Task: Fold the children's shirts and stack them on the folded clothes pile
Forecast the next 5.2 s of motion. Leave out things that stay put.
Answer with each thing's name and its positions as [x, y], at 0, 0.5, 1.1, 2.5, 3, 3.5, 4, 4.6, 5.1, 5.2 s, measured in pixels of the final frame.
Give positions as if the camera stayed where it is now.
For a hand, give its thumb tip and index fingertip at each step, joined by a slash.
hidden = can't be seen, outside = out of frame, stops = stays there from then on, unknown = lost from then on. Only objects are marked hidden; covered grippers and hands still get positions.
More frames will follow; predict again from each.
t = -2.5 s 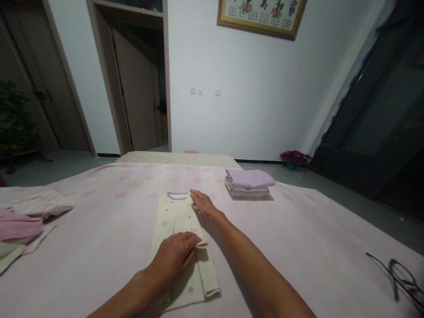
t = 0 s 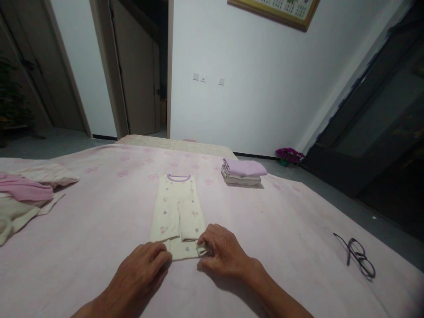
left hand: [166, 263]/[170, 262] [168, 262]/[172, 263] [164, 263]/[174, 235] [149, 240]/[162, 237] [151, 238]/[161, 234] [155, 234]/[163, 229] [150, 239]/[158, 238] [155, 211]/[156, 208] [165, 222]/[172, 204] [165, 225]/[171, 207]
right hand: [203, 256]/[201, 247] [198, 251]/[198, 257] [199, 258]/[191, 236] [207, 237]/[197, 230] [207, 233]/[196, 229] [202, 231]/[197, 226] [205, 233]/[200, 232] [200, 207]/[199, 200] [189, 217]/[186, 201] [188, 220]/[186, 204]

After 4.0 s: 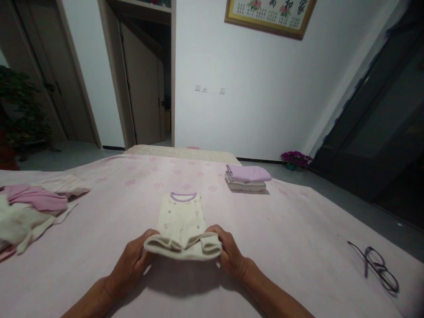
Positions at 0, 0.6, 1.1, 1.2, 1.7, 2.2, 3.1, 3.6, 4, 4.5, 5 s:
cream patterned child's shirt with lilac collar: [182, 228] [182, 221] [182, 220] [182, 221] [181, 220] [181, 223] [178, 212] [180, 213] [179, 214] [180, 209] [189, 208]
left hand: [156, 247]/[163, 246] [160, 219]/[161, 217] [170, 230]/[177, 212] [170, 233]/[175, 215] [158, 253]/[166, 221] [157, 236]/[169, 221] [159, 204]/[157, 200] [165, 208]/[163, 195] [171, 230]/[177, 211] [164, 220]/[172, 207] [186, 230]/[192, 218]
right hand: [209, 241]/[204, 240] [204, 214]/[202, 208] [193, 224]/[190, 208] [192, 228]/[190, 212] [202, 244]/[189, 227] [201, 244]/[192, 226] [199, 207]/[197, 205] [198, 209]/[198, 197] [187, 226]/[187, 206] [191, 218]/[188, 226] [195, 206]/[193, 205]

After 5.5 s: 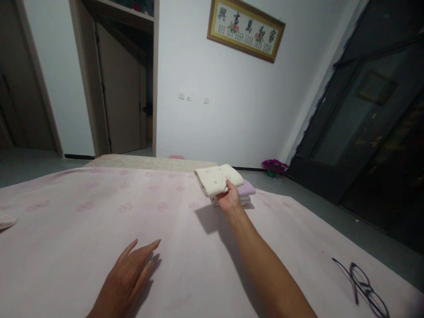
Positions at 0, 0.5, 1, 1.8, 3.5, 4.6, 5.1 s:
cream patterned child's shirt with lilac collar: [218, 179] [226, 180] [232, 180] [236, 187] stops

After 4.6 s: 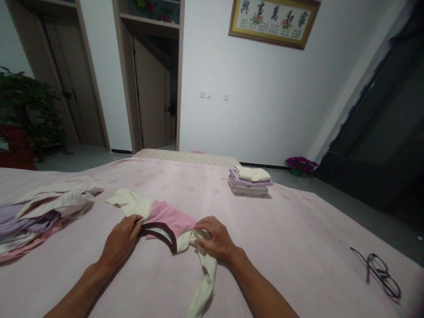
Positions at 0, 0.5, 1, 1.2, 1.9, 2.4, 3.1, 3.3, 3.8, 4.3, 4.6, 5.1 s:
pink child's shirt with cream sleeves: [167, 223] [174, 223] [179, 221] [178, 221] [193, 214] [191, 221] [194, 234] [191, 234] [191, 220] [188, 232] [186, 235] [189, 239]
left hand: [143, 222]/[143, 223] [146, 226]/[148, 216] [148, 226]/[151, 222] [146, 217]/[148, 217] [143, 160]/[141, 164] [169, 183]/[167, 188] [191, 206]/[193, 206] [186, 200]/[190, 197] [150, 185]/[154, 184] [165, 176]/[162, 181] [169, 184]/[166, 187] [188, 210]/[188, 202]
right hand: [197, 240]/[195, 229] [214, 214]/[211, 217] [214, 211]/[212, 213] [216, 208]/[215, 214] [241, 167]/[238, 166] [213, 186]/[212, 191] [192, 208]/[189, 193] [187, 205]/[185, 202] [238, 173]/[237, 178] [224, 178]/[227, 183] [214, 186]/[215, 188] [223, 204]/[226, 206]

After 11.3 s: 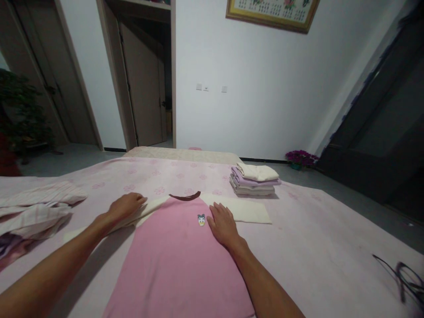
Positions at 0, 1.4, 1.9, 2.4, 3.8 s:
pink child's shirt with cream sleeves: [182, 258] [179, 252] [178, 253] [179, 253] [180, 249]
right hand: [209, 217]/[210, 207] [202, 211]/[199, 205] [202, 210]/[199, 205] unknown

